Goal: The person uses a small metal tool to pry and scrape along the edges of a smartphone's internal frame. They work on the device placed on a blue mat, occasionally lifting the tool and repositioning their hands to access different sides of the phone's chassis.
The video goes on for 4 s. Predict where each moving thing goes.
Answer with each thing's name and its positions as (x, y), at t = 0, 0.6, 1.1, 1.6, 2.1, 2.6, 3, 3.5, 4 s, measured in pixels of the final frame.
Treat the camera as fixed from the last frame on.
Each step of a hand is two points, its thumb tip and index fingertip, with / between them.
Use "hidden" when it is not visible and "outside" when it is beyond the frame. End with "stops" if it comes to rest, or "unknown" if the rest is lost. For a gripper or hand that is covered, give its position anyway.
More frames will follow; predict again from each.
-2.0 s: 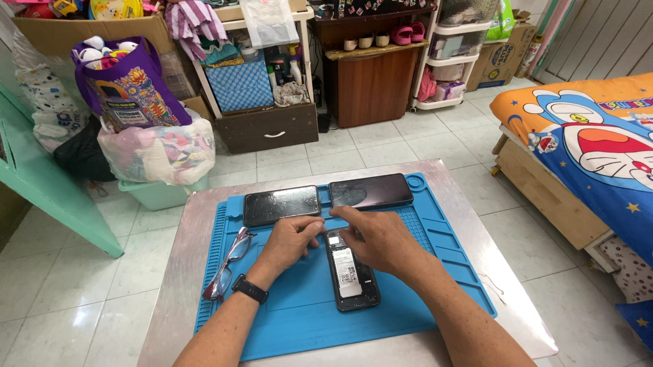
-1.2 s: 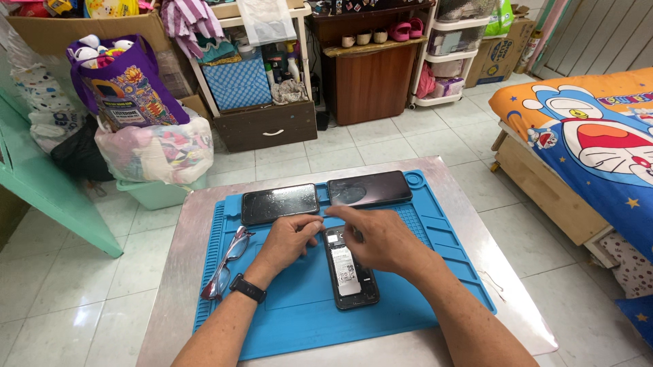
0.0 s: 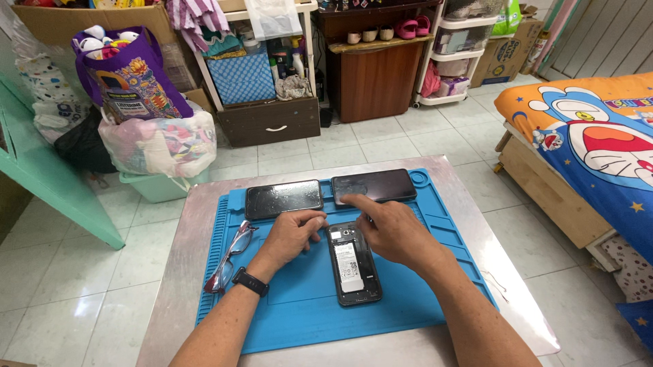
small metal precision screwdriver: hidden (372, 232) (370, 232) (369, 230) (364, 211) (364, 215) (362, 219) stops
right hand: (366, 220)/(341, 197) (369, 213)/(363, 198) (368, 221)/(357, 200) (362, 220)/(354, 210) (366, 202)/(357, 183) (365, 206)/(353, 187) (361, 211)/(348, 189) (363, 210)/(352, 191) (357, 210)/(358, 195)

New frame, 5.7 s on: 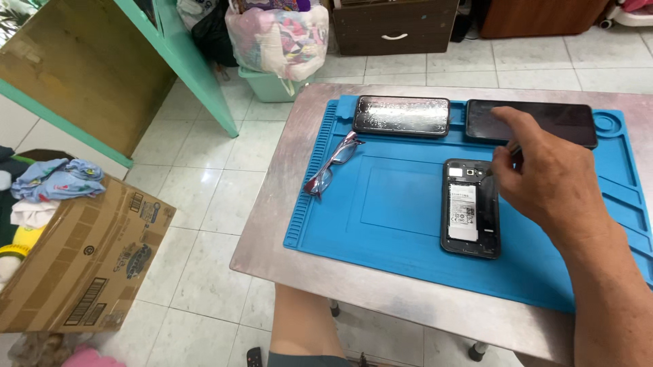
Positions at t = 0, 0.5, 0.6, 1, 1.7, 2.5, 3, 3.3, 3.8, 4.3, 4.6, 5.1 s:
small metal precision screwdriver: (500, 163) (496, 163) (495, 163) (491, 162) (496, 157) (498, 156) (473, 153) (471, 154) (460, 156) (455, 154) (460, 153) (463, 151)
left hand: (492, 328)/(502, 312) outside (409, 193)/(472, 189) (427, 156)/(452, 144) (430, 167)/(453, 140) (433, 168)/(458, 163) (434, 167)/(455, 163) (434, 166)/(456, 163) (436, 166)/(454, 164) (435, 164)/(458, 158) (437, 164)/(456, 162) (430, 164)/(453, 163)
right hand: (506, 152)/(499, 110) (538, 161)/(522, 118) (521, 155)/(501, 118) (494, 149)/(488, 115) (493, 145)/(499, 121) (496, 145)/(501, 113) (470, 150)/(478, 119) (467, 152)/(475, 120) (464, 155)/(458, 117) (454, 150)/(440, 116) (455, 149)/(452, 112) (451, 142)/(460, 114)

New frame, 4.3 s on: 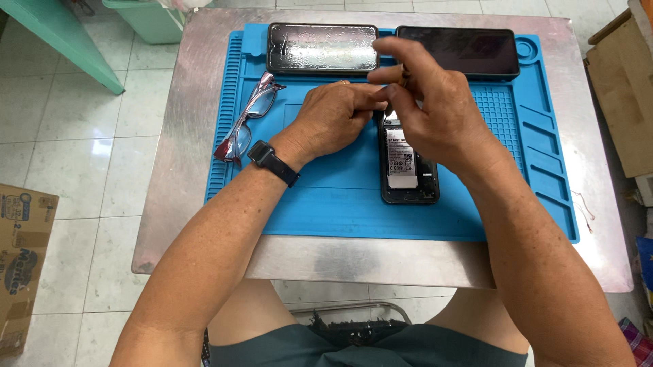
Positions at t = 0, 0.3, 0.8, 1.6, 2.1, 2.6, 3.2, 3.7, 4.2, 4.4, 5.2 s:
small metal precision screwdriver: (396, 94) (400, 92) (402, 90) (450, 125) (448, 125) (447, 132) (447, 128) (438, 134) (443, 128) (443, 129) (482, 166)
left hand: (370, 109)/(394, 98) (372, 108)/(392, 104) (365, 109)/(389, 105) (377, 119)/(389, 110) (378, 118)/(389, 109) (377, 117)/(391, 109) (379, 118)/(390, 109) (377, 119)/(388, 110) (379, 118)/(389, 107) (381, 118)/(390, 106) (385, 131)/(387, 111)
right hand: (394, 89)/(376, 45) (395, 88)/(390, 39) (388, 80)/(397, 42) (442, 110)/(438, 95) (440, 108)/(440, 100) (432, 116)/(446, 103) (441, 122)/(434, 81) (440, 134)/(414, 100) (437, 125)/(435, 86) (433, 126)/(432, 87) (490, 146)/(487, 133)

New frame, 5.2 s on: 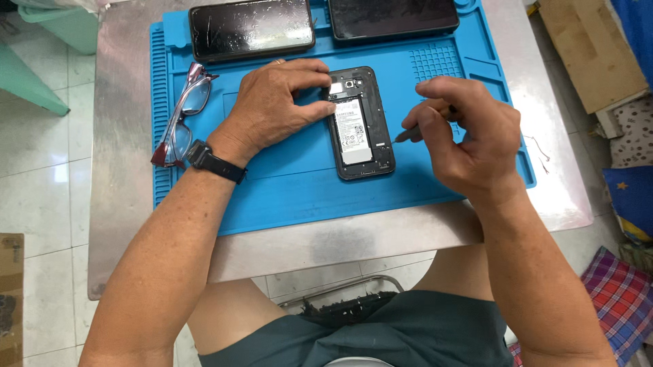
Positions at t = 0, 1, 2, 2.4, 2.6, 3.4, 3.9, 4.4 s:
small metal precision screwdriver: (424, 125) (419, 126) (409, 116) (412, 121) (413, 119) (413, 124) (412, 121) (393, 144)
right hand: (428, 103)/(423, 90) (417, 107)/(410, 94) (384, 108)/(399, 86) (410, 115)/(392, 89) (416, 116)/(390, 82) (400, 111)/(395, 72) (406, 108)/(400, 70) (396, 125)/(387, 111)

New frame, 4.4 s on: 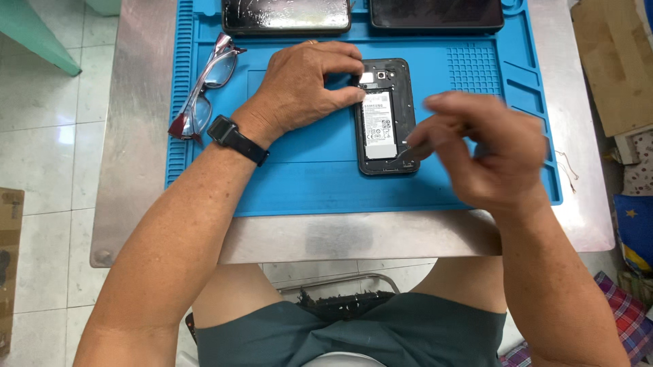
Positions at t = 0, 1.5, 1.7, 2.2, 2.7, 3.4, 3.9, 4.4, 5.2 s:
small metal precision screwdriver: (428, 143) (422, 143) (422, 143) (399, 149) (415, 138) (398, 148) (420, 139) (400, 146) (396, 150)
right hand: (433, 123)/(428, 107) (426, 124)/(418, 118) (428, 122)/(417, 108) (404, 130)/(375, 98) (394, 134)/(402, 94) (398, 143)/(384, 107) (441, 99)/(425, 78) (414, 112)/(402, 99) (402, 121)/(389, 119)

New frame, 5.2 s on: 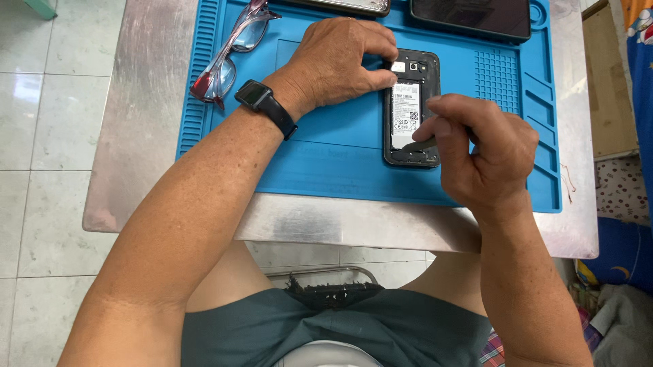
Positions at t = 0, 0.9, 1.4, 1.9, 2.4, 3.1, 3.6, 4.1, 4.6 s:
small metal precision screwdriver: (435, 141) (419, 127) (420, 126) (421, 127) (420, 131) (502, 143) (491, 142) stops
right hand: (447, 112)/(433, 108) (419, 104)/(407, 85) (431, 116)/(399, 81) (435, 116)/(405, 68) (414, 111)/(407, 75) (527, 115)/(527, 96) (508, 114)/(506, 100) (515, 110)/(509, 93) (497, 125)/(510, 94)

